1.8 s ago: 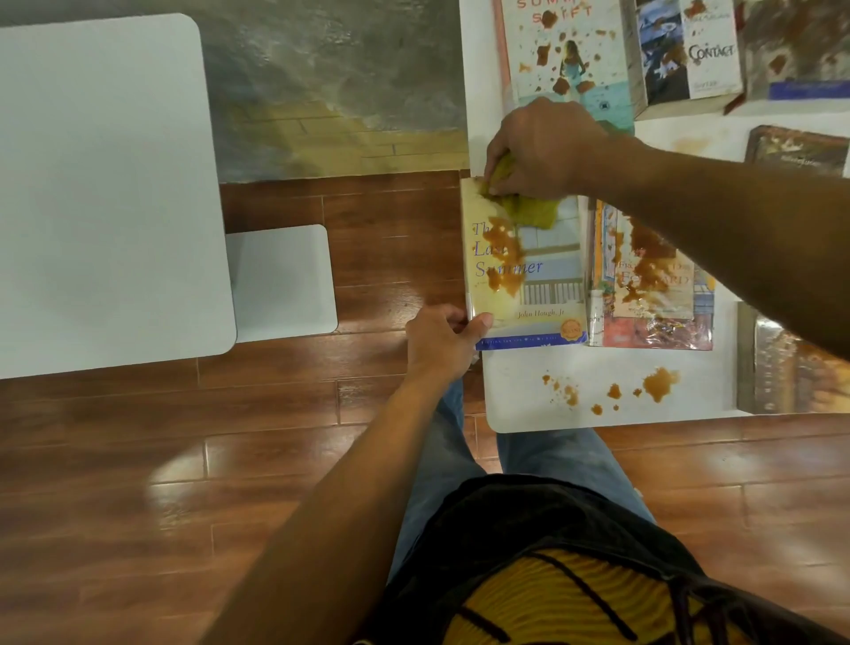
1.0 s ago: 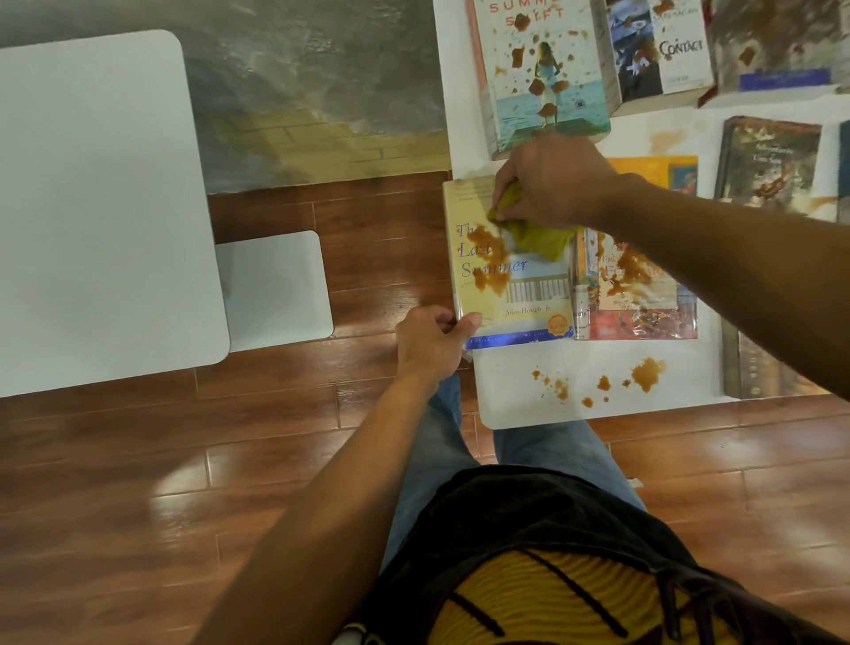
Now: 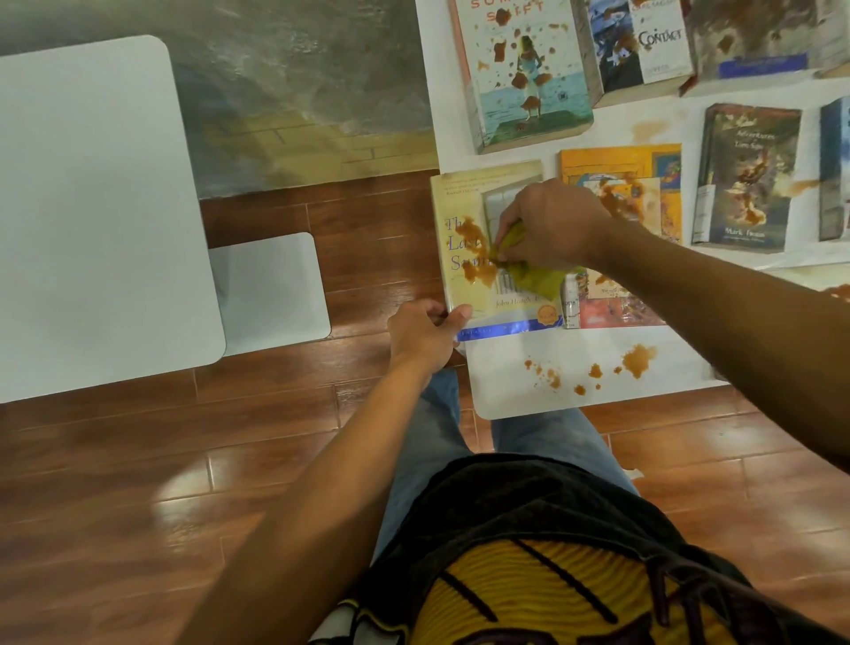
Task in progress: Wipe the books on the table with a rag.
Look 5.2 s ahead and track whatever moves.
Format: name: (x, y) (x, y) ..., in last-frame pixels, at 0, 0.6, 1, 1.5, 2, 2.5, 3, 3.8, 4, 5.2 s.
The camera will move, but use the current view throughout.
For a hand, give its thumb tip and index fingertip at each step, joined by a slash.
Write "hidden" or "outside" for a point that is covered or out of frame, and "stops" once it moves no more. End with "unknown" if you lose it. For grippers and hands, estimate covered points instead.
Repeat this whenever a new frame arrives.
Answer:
yellow-green rag: (531, 271) (531, 294) (522, 318) (490, 322) (510, 318) (482, 328) (472, 318) (486, 312) (527, 300) (510, 312)
left hand: (466, 305)/(455, 317) (467, 305)/(456, 315) (465, 306)/(456, 314) (447, 301)/(463, 319) (448, 298)/(458, 313) (449, 297)/(464, 324) (449, 297)/(466, 325) (450, 296)/(464, 312) (448, 301)/(460, 315) (464, 302)/(463, 305)
right hand: (495, 248)/(497, 244) (499, 253)/(503, 249) (491, 281)/(496, 277) (467, 282)/(470, 270) (498, 278)/(501, 269) (463, 296)/(468, 285) (459, 276)/(465, 267) (470, 271)/(477, 264) (515, 256)/(522, 255) (480, 278)/(489, 271)

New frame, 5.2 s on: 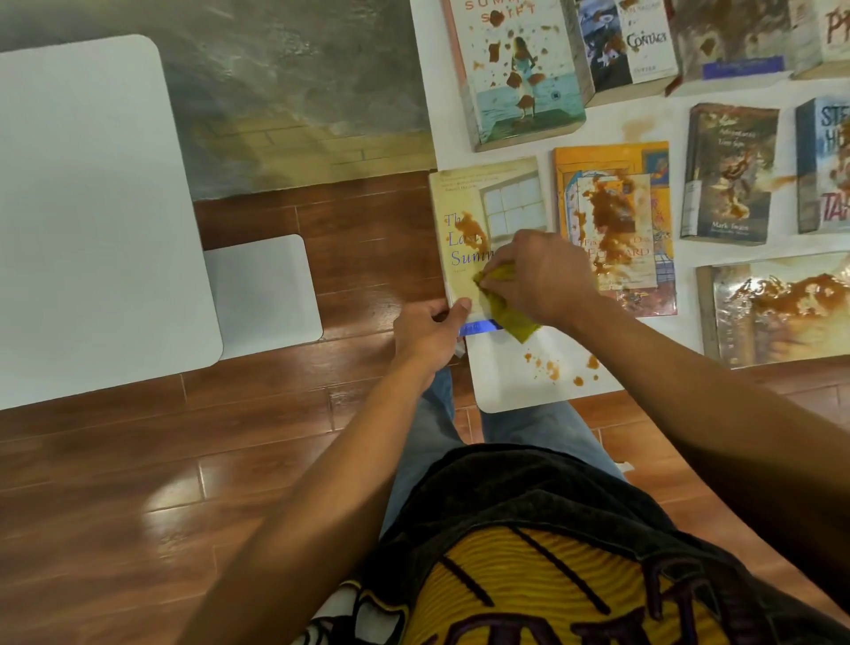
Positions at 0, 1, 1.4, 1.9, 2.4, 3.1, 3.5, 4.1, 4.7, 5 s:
yellow-green rag: (509, 306) (510, 275) (515, 271) (512, 276) (509, 287) (502, 271) (498, 251) (495, 251) (482, 240) (500, 315)
left hand: (463, 298)/(462, 301) (463, 297)/(461, 304) (462, 300)/(463, 307) (461, 299)/(461, 305) (463, 299)/(464, 310) (464, 297)/(461, 304) (464, 300)/(462, 308) (464, 299)/(463, 309) (459, 296)/(465, 314) (422, 270)/(466, 304)
right hand: (479, 274)/(487, 267) (483, 239)/(493, 234) (481, 236)/(489, 231) (471, 243)/(481, 235) (469, 253)/(478, 248) (468, 241)/(475, 234) (468, 219)/(477, 214) (457, 220)/(462, 213) (452, 209)/(457, 201) (458, 295)/(464, 281)

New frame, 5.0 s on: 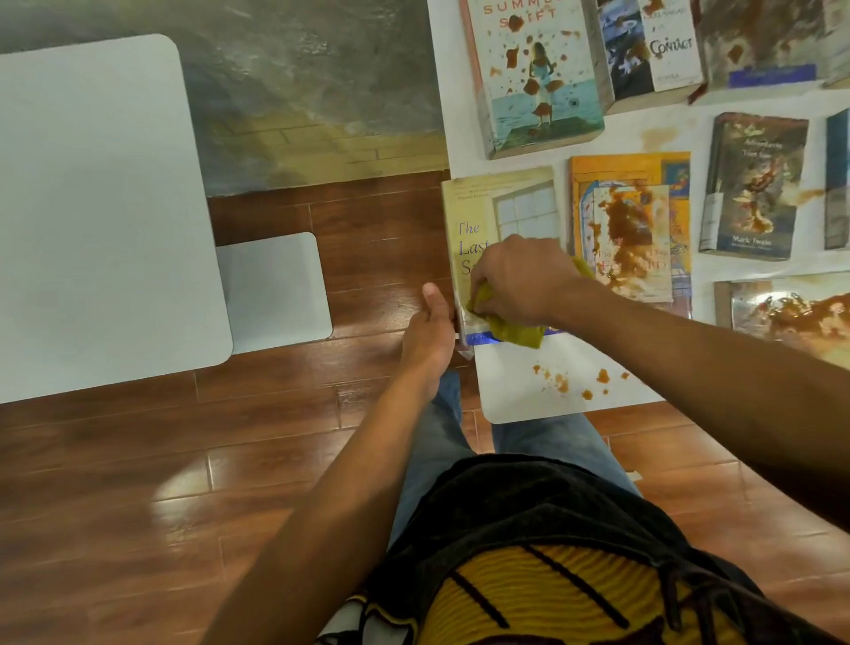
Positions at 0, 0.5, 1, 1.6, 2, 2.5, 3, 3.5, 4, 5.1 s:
yellow-green rag: (510, 323) (490, 224) (535, 182) (491, 197) (492, 206) (490, 274) (485, 329) (587, 194) (509, 172) (508, 227)
left hand: (432, 277)/(476, 311) (434, 276)/(475, 306) (429, 280)/(476, 307) (430, 276)/(479, 304) (426, 273)/(484, 299) (415, 272)/(480, 299) (403, 277)/(478, 307) (409, 281)/(473, 302) (457, 295)/(473, 315) (457, 295)/(473, 315)
right hand: (468, 302)/(474, 288) (462, 181)/(468, 174) (531, 140)/(548, 128) (456, 228)/(457, 188) (460, 235)/(453, 199) (464, 302)/(453, 265) (475, 348)/(459, 325) (594, 141)/(582, 141) (497, 183)/(495, 155) (504, 245)/(486, 221)

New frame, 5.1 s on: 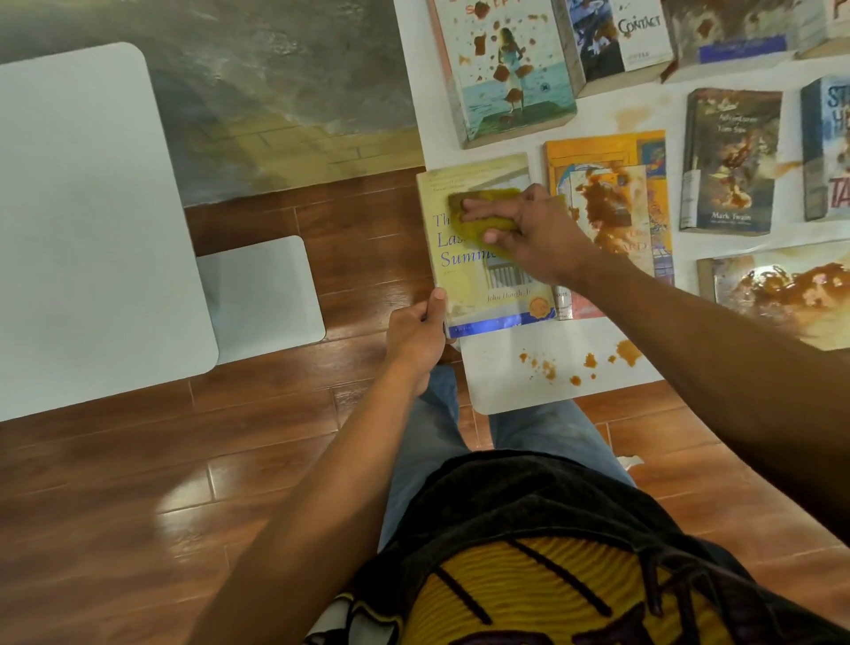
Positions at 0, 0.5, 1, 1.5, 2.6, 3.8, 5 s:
yellow-green rag: (486, 217) (488, 272) (491, 306) (492, 320) (648, 302) (684, 284) (657, 266)
left hand: (440, 289)/(458, 308) (441, 290)/(458, 312) (441, 290)/(459, 312) (442, 291)/(460, 312) (447, 276)/(429, 269) (590, 293)/(507, 242) (595, 295)/(506, 241)
right hand: (483, 235)/(464, 213) (489, 292)/(467, 268) (489, 327)/(469, 303) (490, 335)/(468, 315) (679, 255)/(641, 247) (659, 284)/(674, 274) (638, 266)/(667, 253)

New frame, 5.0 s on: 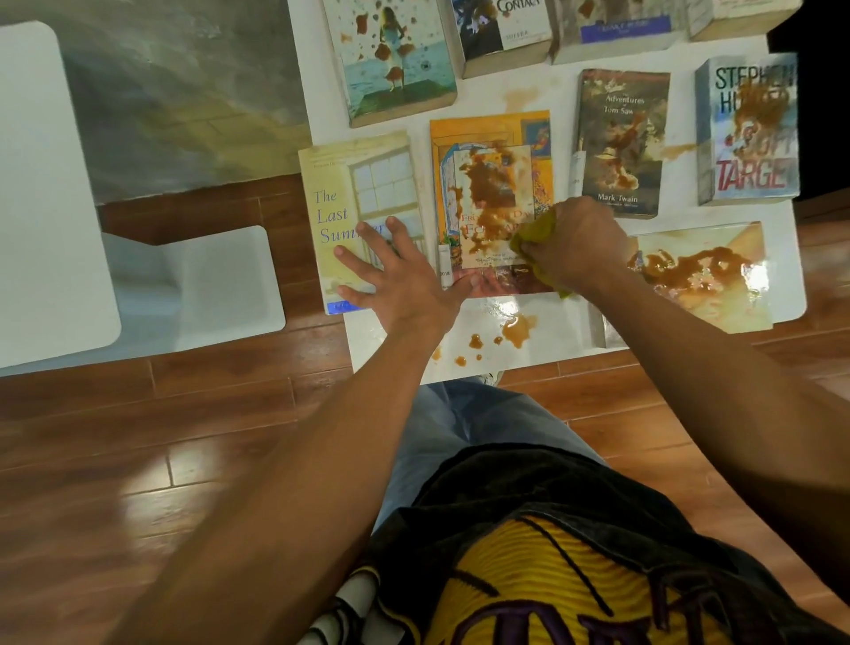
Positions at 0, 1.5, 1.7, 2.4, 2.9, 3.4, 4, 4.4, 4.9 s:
yellow-green rag: (535, 246) (527, 242) (533, 228) (524, 264) (516, 266) (522, 269) (524, 263) (509, 257) (478, 261)
left hand: (476, 275)/(386, 219) (478, 273)/(384, 222) (478, 273)/(384, 221) (478, 272)/(384, 221) (458, 283)/(389, 218) (459, 283)/(388, 217) (459, 283)/(387, 220) (458, 286)/(388, 218) (448, 296)/(388, 223)
right hand: (515, 246)/(546, 234) (508, 245)/(542, 230) (511, 229)/(548, 217) (511, 265)/(539, 254) (509, 268)/(532, 264) (506, 269)/(538, 266) (501, 253)/(545, 249) (486, 251)/(528, 248) (466, 261)/(493, 255)

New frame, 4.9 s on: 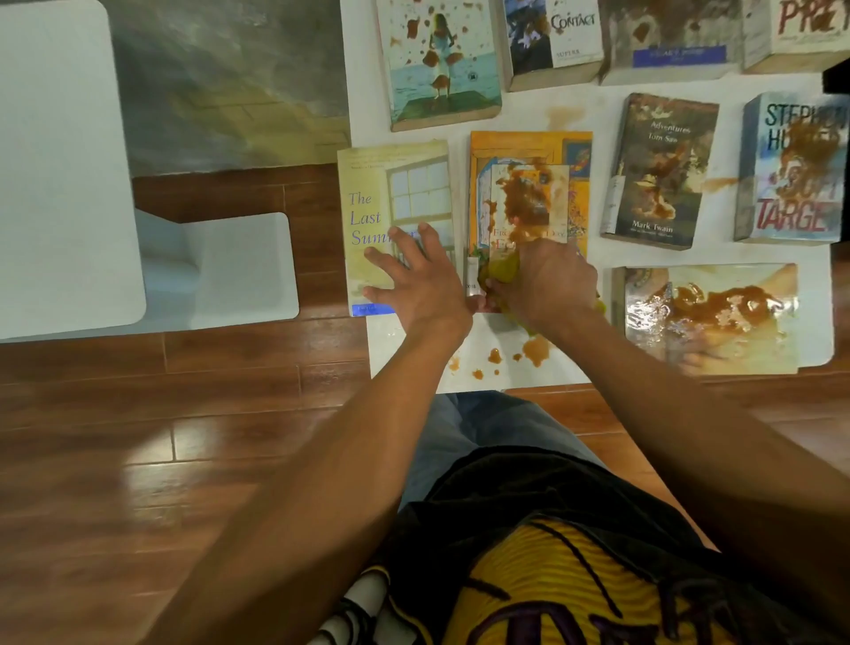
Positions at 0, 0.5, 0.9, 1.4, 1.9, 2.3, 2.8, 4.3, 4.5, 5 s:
yellow-green rag: (505, 275) (525, 284) (526, 275) (562, 248) (559, 252) (571, 239) (577, 214) (553, 266) (521, 256) (494, 253)
left hand: (470, 306)/(418, 229) (482, 298)/(416, 227) stops
right hand: (493, 275)/(521, 271) (507, 283)/(544, 283) (506, 271)/(546, 275) (537, 239)/(582, 236) (539, 250)/(582, 243) (550, 234)/(596, 231) (554, 211)/(600, 209) (532, 251)/(575, 250) (502, 252)/(541, 245) (490, 255)/(515, 246)

